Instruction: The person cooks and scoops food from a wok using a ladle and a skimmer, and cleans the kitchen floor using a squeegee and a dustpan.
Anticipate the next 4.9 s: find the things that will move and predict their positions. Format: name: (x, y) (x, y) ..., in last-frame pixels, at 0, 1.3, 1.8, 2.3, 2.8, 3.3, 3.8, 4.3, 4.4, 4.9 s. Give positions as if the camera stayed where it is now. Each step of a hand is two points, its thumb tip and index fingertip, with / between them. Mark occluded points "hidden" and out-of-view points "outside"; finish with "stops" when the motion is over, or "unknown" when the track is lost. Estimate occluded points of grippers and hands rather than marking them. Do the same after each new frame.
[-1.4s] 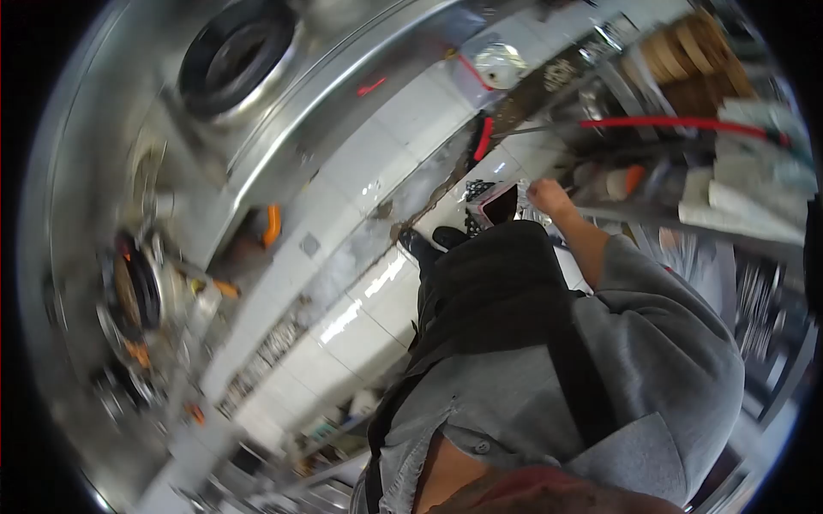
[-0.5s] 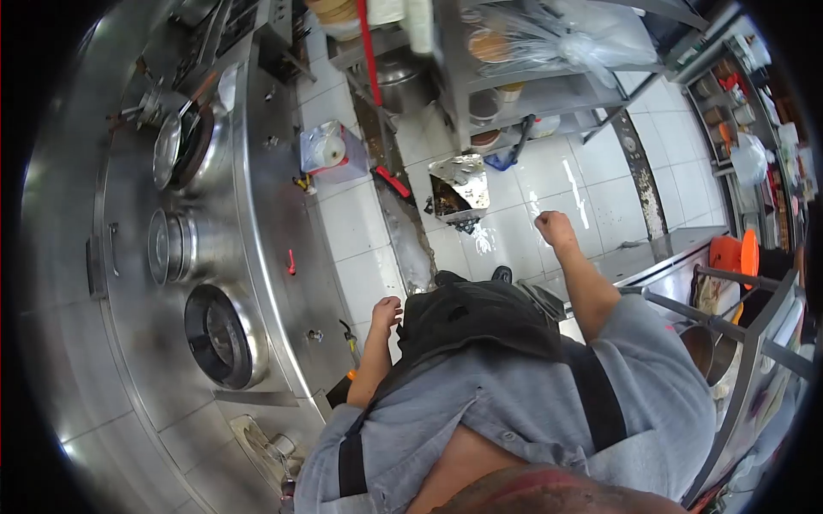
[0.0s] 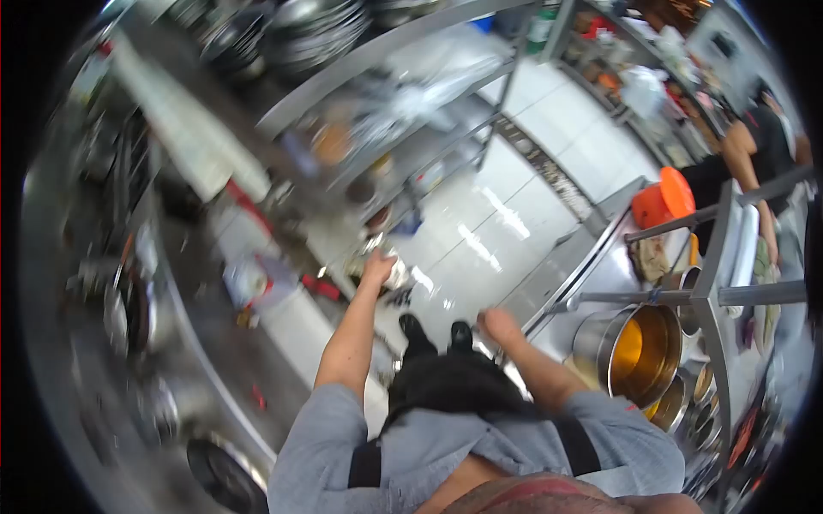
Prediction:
blue long-handled dustpan: (409, 220) (411, 226) (379, 331) (308, 369) (305, 387) (330, 409) (389, 457) (421, 477) (423, 477) (445, 487)
red long-handled squeegee broom: (257, 216) (257, 216) (257, 216) (240, 221) (269, 202) (230, 288) (283, 360) (345, 400) (345, 413) (408, 457)
left hand: (394, 260)/(378, 248) (415, 237)/(417, 235) (358, 353)/(356, 349) (303, 387)/(298, 387) (308, 407)/(303, 408) (328, 429)/(323, 429) (397, 481)/(391, 481) (430, 501)/(424, 501) (434, 501)/(429, 502) (460, 507)/(454, 508)
right hand: (479, 320)/(481, 321) (475, 314)/(477, 313) (280, 259)/(278, 241) (175, 186)/(192, 164) (229, 169)/(245, 150) (176, 296)/(189, 301) (238, 398)/(260, 401) (319, 451)/(338, 452) (323, 469)/(342, 468) outside/(403, 512)

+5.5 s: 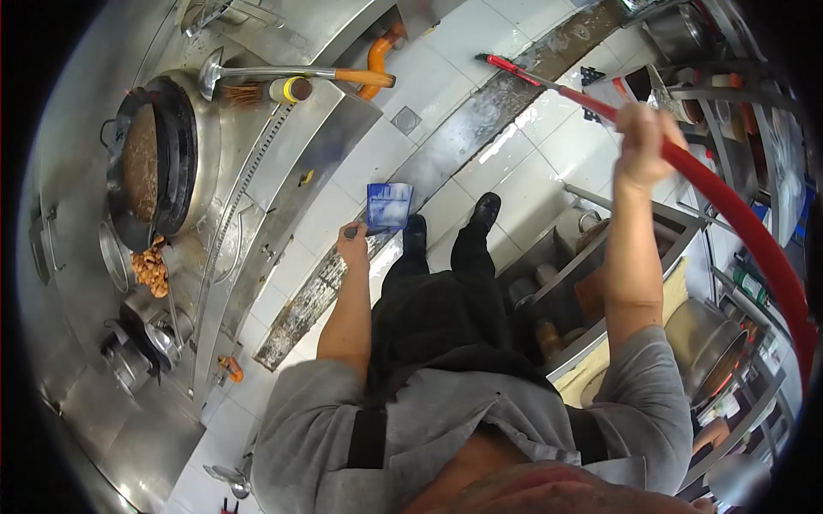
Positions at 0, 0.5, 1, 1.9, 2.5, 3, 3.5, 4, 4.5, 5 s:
blue long-handled dustpan: (387, 208) (378, 214) (358, 233) (341, 210) (337, 192) stops
red long-handled squeegee broom: (637, 131) (546, 231) (506, 289) (392, 355) (357, 386) (341, 395) (447, 370) (554, 276) (655, 177) (689, 115)
left hand: (363, 227)/(356, 224) (340, 246)/(334, 241) (324, 280)/(317, 275) (299, 255)/(293, 253) (384, 336)/(379, 314) (342, 340)/(335, 338) (403, 313)/(397, 309) (468, 251)/(458, 249) (551, 171)/(543, 170) (595, 120)/(585, 121)
right hand: (652, 110)/(647, 139) (649, 257)/(630, 277) (530, 267)/(528, 286) (542, 460)/(523, 436) (445, 503)/(434, 482) (339, 499)/(344, 491) (505, 480)/(495, 471) (721, 339)/(693, 341) unknown

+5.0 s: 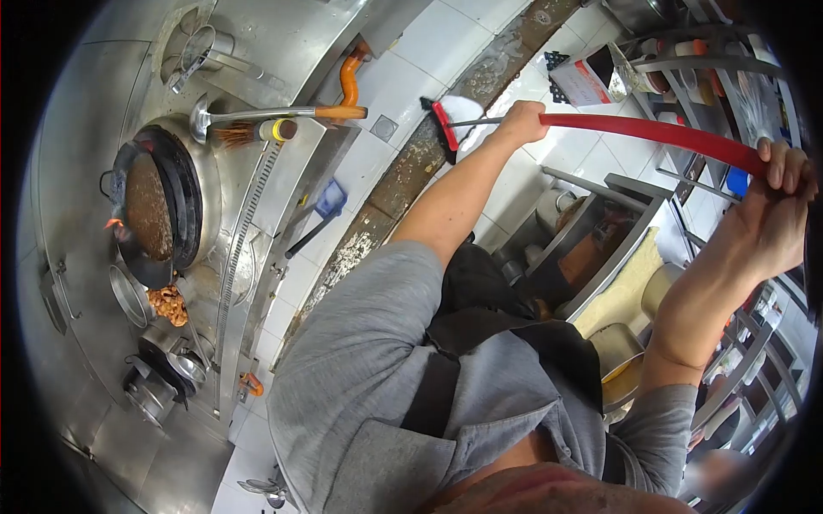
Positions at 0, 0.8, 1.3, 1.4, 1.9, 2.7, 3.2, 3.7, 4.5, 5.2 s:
red long-handled squeegee broom: (611, 125) (589, 173) (651, 175) (656, 150) (703, 55) (703, 15) (693, 2) (693, 3) (684, 9) (688, 8)
left hand: (547, 121)/(539, 122) (511, 133)/(496, 135) (574, 121)/(562, 120) (578, 102)/(565, 102) (624, 44)/(615, 45) (653, 23)/(642, 23) (630, 1)/(622, 3) outside (639, 8)/(635, 3) (651, 7)/(643, 5)

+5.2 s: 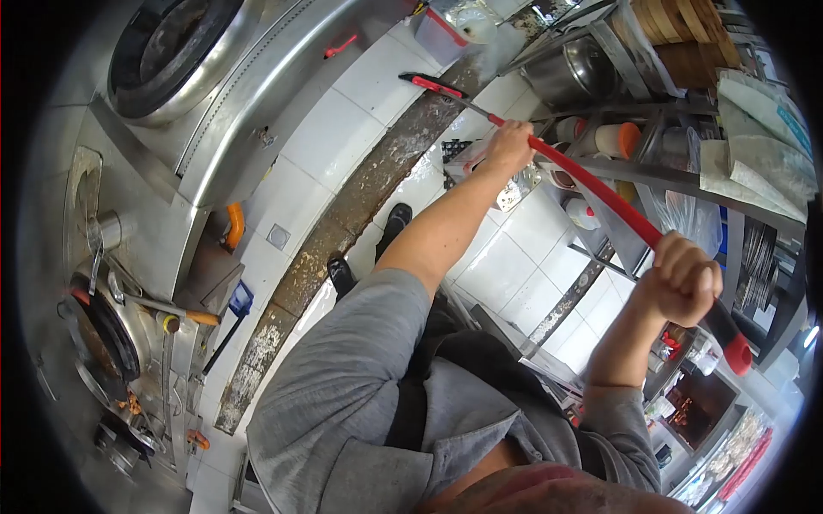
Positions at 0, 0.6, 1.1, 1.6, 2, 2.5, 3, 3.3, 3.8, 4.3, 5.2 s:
blue long-handled dustpan: (239, 305) (239, 305) (239, 305) (239, 305) (239, 305) (241, 312) (268, 301) (310, 275) (367, 183) (406, 145) (402, 146)
red long-handled squeegee broom: (579, 175) (505, 185) (359, 278) (304, 332) (255, 312) (193, 346) (322, 334) (466, 242) (546, 151) (552, 119) (563, 142)
left hand: (538, 138)/(528, 135) (469, 152)/(460, 150) (363, 245)/(351, 242) (343, 259)/(325, 241) (224, 356)/(220, 358) (208, 351)/(208, 355) (231, 357)/(233, 358) (259, 320)/(255, 318) (340, 190)/(332, 184) (407, 115)/(397, 109) (405, 119)/(396, 114)
right hand: (704, 278)/(688, 291) (709, 352)/(693, 348) (746, 405)/(705, 400) outside outside outside/(203, 502) outside (552, 253)/(530, 255) (670, 202)/(632, 208) (672, 187)/(641, 197) (707, 243)/(679, 255)

